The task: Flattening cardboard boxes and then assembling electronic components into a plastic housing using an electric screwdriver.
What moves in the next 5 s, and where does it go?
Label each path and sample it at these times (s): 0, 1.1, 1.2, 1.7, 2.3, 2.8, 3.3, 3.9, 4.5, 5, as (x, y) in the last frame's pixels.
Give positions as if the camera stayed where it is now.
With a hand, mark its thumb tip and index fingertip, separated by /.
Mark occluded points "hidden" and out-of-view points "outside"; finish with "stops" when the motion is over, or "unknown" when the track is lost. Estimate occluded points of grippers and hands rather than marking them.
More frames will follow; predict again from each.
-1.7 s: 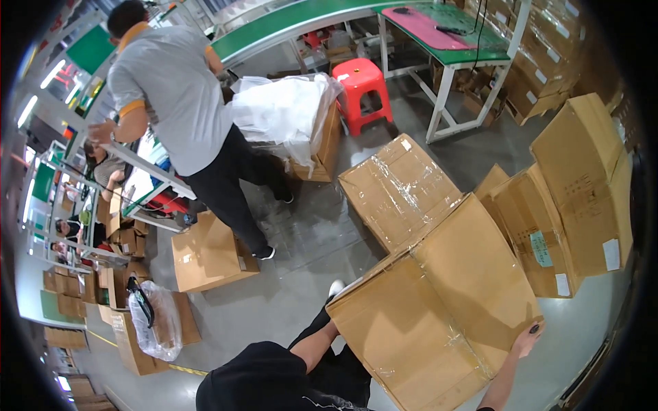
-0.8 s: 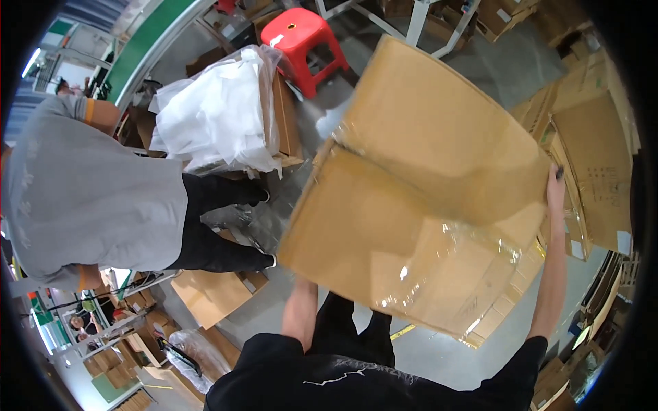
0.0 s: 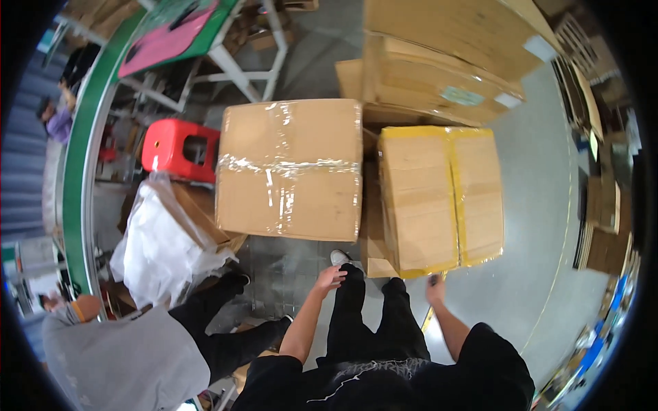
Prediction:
cardboard box with yellow tape: (442, 200) (459, 209) (435, 207) (459, 211) (443, 224) (422, 229) (413, 227) (420, 244) (365, 228) (262, 197)
small black box cutter: (434, 279) (456, 265) (459, 264) (471, 258) (482, 263) (490, 191) (492, 173) (506, 189) (469, 213) (403, 248)
left hand: (339, 265)/(343, 266) (343, 256)/(330, 248) (355, 258)/(340, 251) (367, 262)/(349, 256) (380, 304)/(367, 298) (337, 285)/(344, 280) (336, 296)/(343, 290) (348, 313)/(352, 305) (253, 336)/(247, 322) (328, 345)/(325, 330)
right hand: (428, 278)/(433, 276) (454, 267)/(462, 265) (432, 296)/(440, 291) (473, 256)/(474, 257) (480, 258)/(482, 261) (484, 186)/(494, 179) (485, 169)/(489, 175) (498, 190)/(498, 194) (538, 125)/(526, 104) (392, 258)/(389, 245)

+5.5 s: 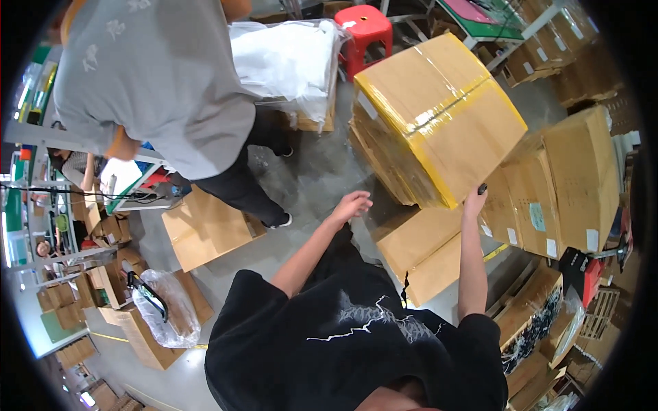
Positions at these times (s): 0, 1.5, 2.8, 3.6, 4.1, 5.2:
cardboard box with yellow tape: (437, 118) (448, 90) (439, 84) (447, 90) (447, 90) (449, 102)
small black box cutter: (482, 189) (468, 165) (460, 173) (494, 84) hidden (407, 138)
left hand: (364, 199)/(368, 196) (411, 126)/(384, 109) (368, 56)/(366, 53) (363, 38)/(366, 34) (365, 33)/(366, 35) (426, 105)/(433, 109)
right hand: (474, 181)/(478, 182) (466, 159)/(485, 169) (460, 170)/(474, 173) (492, 83)/(496, 88) (470, 97)/(475, 101) (405, 134)/(402, 141)

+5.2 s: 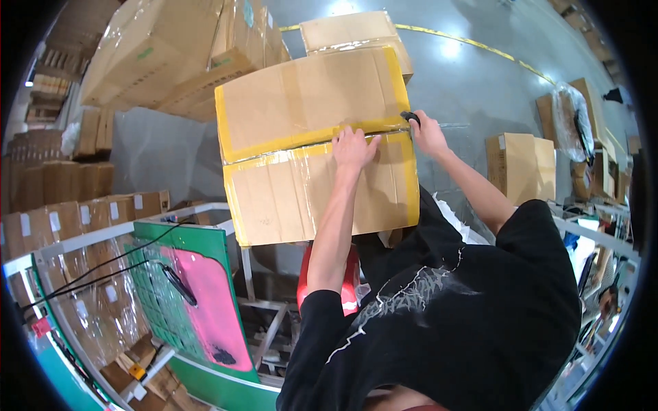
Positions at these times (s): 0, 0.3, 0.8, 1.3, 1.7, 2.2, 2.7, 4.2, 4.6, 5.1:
cardboard box with yellow tape: (317, 146) (319, 136) (324, 137) (315, 141) (314, 142) (311, 144) (324, 142) (301, 176) (298, 175) (312, 167)
small black box cutter: (410, 117) (424, 146) (415, 148) (428, 140) (408, 116) (405, 118) (413, 145) (238, 159) (239, 162) (247, 104)
left hand: (377, 138)/(361, 136) (381, 145)/(365, 128) (376, 157)/(364, 134) (364, 165)/(352, 133) (364, 169)/(352, 136) (366, 169)/(353, 137) (375, 176)/(363, 136) (256, 205)/(244, 202) stops
right hand: (413, 121)/(414, 117) (418, 151)/(421, 147) (417, 158)/(421, 156) (426, 139)/(427, 141) (408, 115)/(404, 113) (405, 119)/(400, 120) (415, 143)/(415, 149) (239, 159)/(239, 161) (241, 160)/(241, 163) (248, 101)/(244, 103)

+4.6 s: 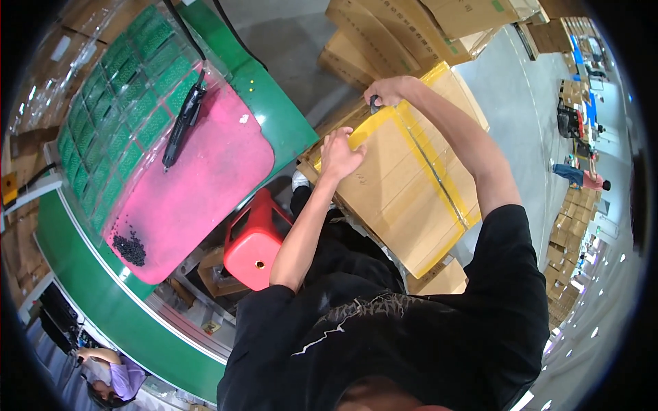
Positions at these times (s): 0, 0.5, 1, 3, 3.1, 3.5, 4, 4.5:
cardboard box with yellow tape: (406, 173) (405, 174) (426, 186) (406, 151) (403, 152) (403, 160) (411, 163) (420, 175)
small black box cutter: (373, 103) (425, 85) (474, 262) (427, 244) (424, 240) (407, 263) (413, 258) (414, 260)
left hand: (362, 146)/(350, 131) (364, 153)/(356, 138) (355, 194)/(357, 199) (324, 180)/(315, 168) (324, 182)/(313, 168) (317, 178)/(313, 163) (373, 210)/(398, 184) (395, 207)/(422, 190)
right hand: (378, 105)/(372, 105) (430, 86)/(424, 81) (467, 269)/(474, 265) (422, 245)/(431, 249) (420, 243)/(429, 247) (404, 261)/(417, 259) (407, 263)/(418, 265) (411, 265)/(420, 265)

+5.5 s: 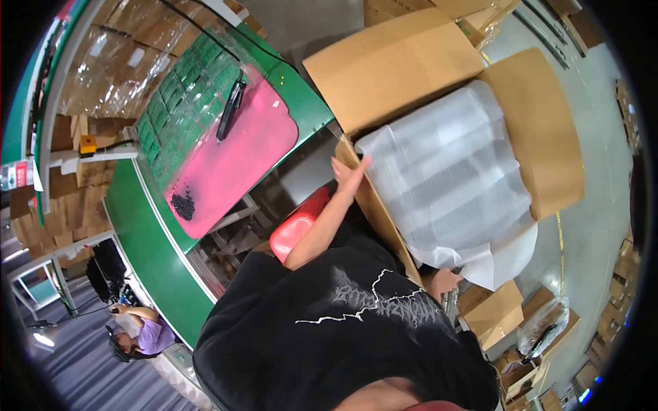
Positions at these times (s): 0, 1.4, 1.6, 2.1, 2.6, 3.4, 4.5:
cardboard box with yellow tape: (442, 164) (434, 104) stops
small black box cutter: hidden (316, 152) (273, 163) (171, 171) (165, 199) (158, 238) (158, 238)
clear water bottle with red label: (15, 176) (15, 176) (15, 176) (15, 176) (15, 176) (15, 176) (157, 191)
left hand: (370, 160)/(338, 157) (36, 180)/(29, 173) (31, 153)/(22, 147) (95, 193)/(83, 197) (182, 211)/(188, 211) (31, 194)/(20, 217) (157, 203)/(134, 175)
right hand: (454, 264)/(460, 272) (320, 152)/(318, 150) (284, 165)/(286, 155) (187, 174)/(192, 168) (186, 204)/(173, 188) (225, 155)/(220, 147) (107, 178)/(90, 181)

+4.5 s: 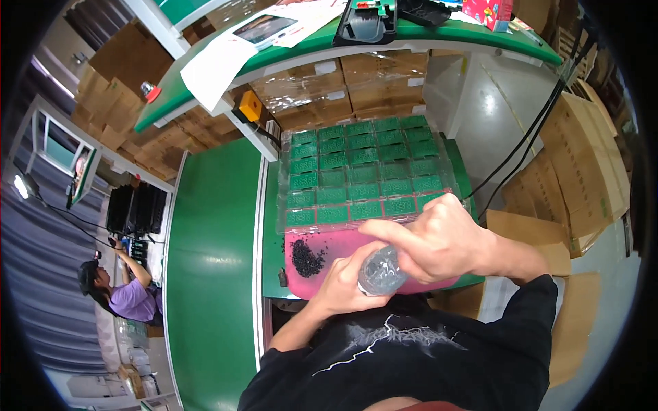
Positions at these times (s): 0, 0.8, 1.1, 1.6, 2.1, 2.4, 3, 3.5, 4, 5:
clear water bottle with red label: (380, 272) (380, 281) (373, 293) (345, 267) (322, 259) (309, 254) (342, 242) (381, 265) (394, 260) (123, 153)
red bottle cap: (411, 262) (512, 236) (542, 195) (565, 192) (597, 304) (589, 350) hidden (510, 401) (411, 263) hidden
left hand: (389, 292)/(384, 246) (379, 293)/(370, 231) (371, 266)/(353, 236) (345, 231)/(320, 245) (335, 247)/(151, 394) unknown
right hand: (406, 248)/(375, 225) (525, 309)/(618, 172) (566, 261)/(609, 126) (592, 246)/(570, 151) (580, 363)/(593, 273) outside/(604, 333) unknown

